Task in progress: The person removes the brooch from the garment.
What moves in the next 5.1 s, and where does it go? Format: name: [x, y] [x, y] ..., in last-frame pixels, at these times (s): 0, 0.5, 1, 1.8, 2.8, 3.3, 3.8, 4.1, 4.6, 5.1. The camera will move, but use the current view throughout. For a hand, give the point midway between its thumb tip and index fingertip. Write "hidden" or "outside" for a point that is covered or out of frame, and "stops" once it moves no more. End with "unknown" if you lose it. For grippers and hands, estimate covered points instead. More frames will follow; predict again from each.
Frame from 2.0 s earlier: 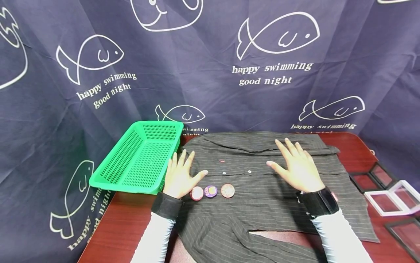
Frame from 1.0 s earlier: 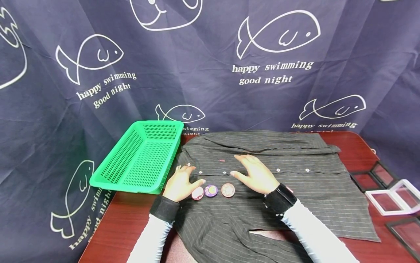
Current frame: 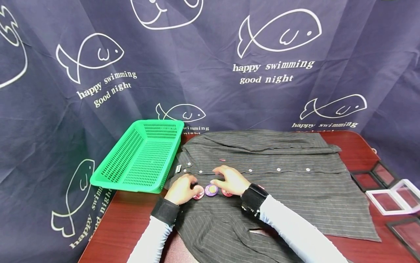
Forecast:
left hand: [202, 187] [201, 190] [200, 190] [199, 190] [197, 187] [199, 195] stops
right hand: [216, 177] [211, 183] [208, 185] [204, 189] [206, 188] [204, 190] [203, 191] [204, 193] [205, 195] [207, 196]

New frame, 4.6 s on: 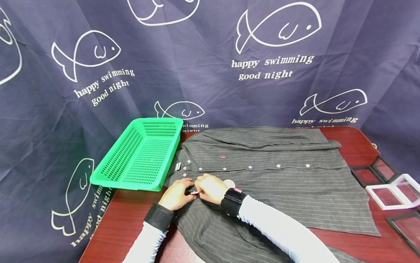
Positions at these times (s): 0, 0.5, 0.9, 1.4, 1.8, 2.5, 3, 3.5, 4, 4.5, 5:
right hand: [205, 193] [207, 193] [207, 194] [205, 196] [205, 198] [204, 199] stops

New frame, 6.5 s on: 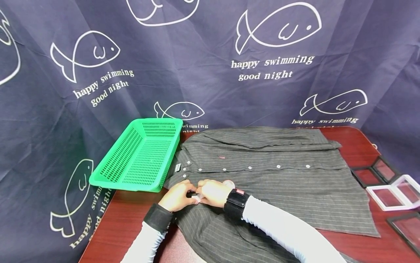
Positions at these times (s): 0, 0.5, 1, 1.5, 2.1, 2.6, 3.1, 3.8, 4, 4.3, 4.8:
left hand: [200, 198] [201, 198] [200, 195] [198, 192] [196, 193] [195, 192] [196, 190] [201, 191] [201, 192] [200, 195] [200, 195]
right hand: [203, 199] [207, 201] [207, 199] [205, 194] [206, 192] stops

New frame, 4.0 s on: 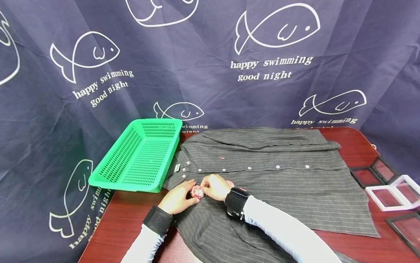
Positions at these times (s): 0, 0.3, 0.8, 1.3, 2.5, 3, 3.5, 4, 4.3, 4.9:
round red and white brooch: [198, 191] [197, 193] [199, 195] [204, 190] [243, 161] [252, 158] [251, 158] [249, 157] [248, 158] [244, 159]
right hand: [206, 191] [207, 192] [208, 193] [214, 188] [253, 161] [262, 158] [261, 159] [260, 159] [258, 159] [255, 162]

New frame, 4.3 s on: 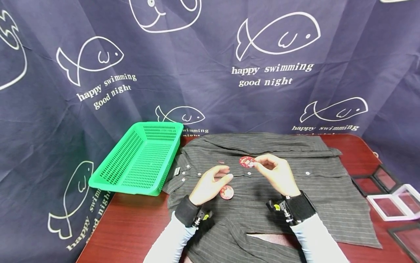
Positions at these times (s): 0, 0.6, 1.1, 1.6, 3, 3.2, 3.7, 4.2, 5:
round red and white brooch: [247, 162] [243, 163] [239, 167] [239, 168] [236, 167] [236, 167] [238, 168] stops
right hand: [258, 164] [255, 166] [251, 170] [249, 171] [257, 162] [255, 162] [247, 167] [247, 170] [246, 171]

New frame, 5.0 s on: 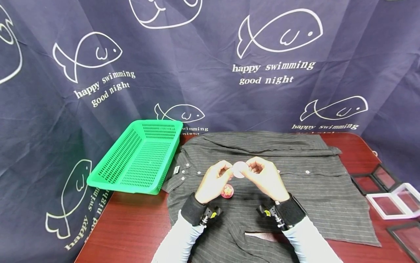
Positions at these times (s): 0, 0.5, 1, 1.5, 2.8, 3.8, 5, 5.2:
round red and white brooch: [240, 169] [240, 170] [239, 170] [240, 170] [235, 168] [231, 166] [249, 160] [260, 158]
left hand: [239, 172] [238, 171] [239, 172] [238, 172] [234, 170] [229, 169] [227, 172] [222, 173]
right hand: [247, 170] [246, 169] [247, 169] [246, 169] [250, 165] [241, 170] [262, 164] [272, 162]

